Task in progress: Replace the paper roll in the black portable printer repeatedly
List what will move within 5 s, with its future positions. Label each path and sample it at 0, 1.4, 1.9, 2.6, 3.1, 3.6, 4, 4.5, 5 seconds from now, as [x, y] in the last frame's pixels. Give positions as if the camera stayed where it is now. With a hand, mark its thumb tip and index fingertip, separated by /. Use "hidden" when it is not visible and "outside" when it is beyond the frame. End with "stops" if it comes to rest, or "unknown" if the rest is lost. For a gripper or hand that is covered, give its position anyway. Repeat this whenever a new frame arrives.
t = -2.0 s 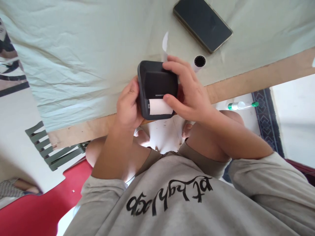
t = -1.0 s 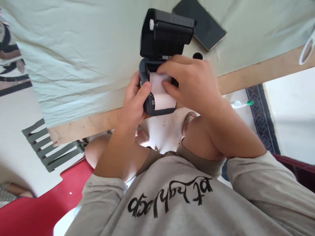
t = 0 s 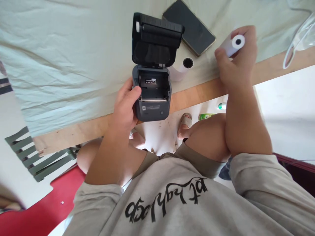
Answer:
thin paper roll with wide black core: [184, 67] hidden hidden [200, 67] [191, 65] [185, 67] [199, 63] [183, 81] [171, 71]
left hand: [140, 83]/[147, 82] [140, 82]/[147, 82] [133, 83]/[146, 82] [136, 83]/[147, 82] [138, 82]/[147, 83] [136, 82]/[146, 82] [137, 81]/[147, 82] [135, 85]/[146, 81] [135, 83]/[147, 83]

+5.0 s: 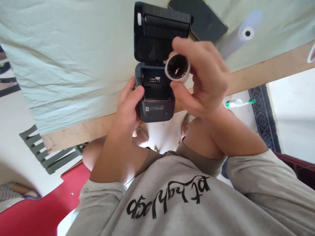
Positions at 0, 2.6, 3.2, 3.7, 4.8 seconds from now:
thin paper roll with wide black core: [178, 69] hidden hidden hidden [158, 90]
left hand: [137, 82]/[150, 81] [157, 116]/[141, 64] [151, 94]/[151, 75] [131, 81]/[146, 70] [138, 85]/[149, 75]
right hand: [174, 83]/[165, 56] [167, 91]/[161, 62] [163, 96]/[158, 66] [162, 98]/[158, 65] [175, 63]/[186, 74]

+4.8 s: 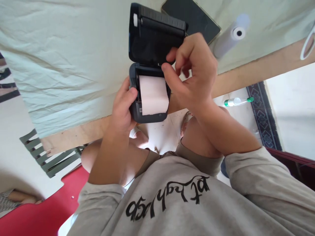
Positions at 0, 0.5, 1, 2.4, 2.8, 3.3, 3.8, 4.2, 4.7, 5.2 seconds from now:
thick white paper roll with small core: [230, 39] [230, 39] [230, 39] [252, 22] [239, 37] [246, 37] [156, 80] [148, 83] hidden hidden
thin paper roll with wide black core: [153, 90] [157, 97] [204, 54] [189, 62] stops
left hand: [133, 86]/[145, 76] [138, 88]/[150, 82] [131, 84]/[140, 76] stops
right hand: [168, 64]/[179, 74] [162, 98]/[150, 85] [193, 51]/[200, 54] [243, 42]/[260, 9] [241, 38]/[241, 28] [253, 27]/[245, 21] [161, 88]/[141, 66] [157, 85]/[156, 88] [154, 114]/[157, 104] [169, 81]/[163, 62]

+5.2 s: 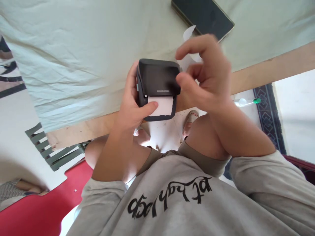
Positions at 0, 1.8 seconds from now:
left hand: [158, 109]/[143, 65] [146, 85]/[143, 64]

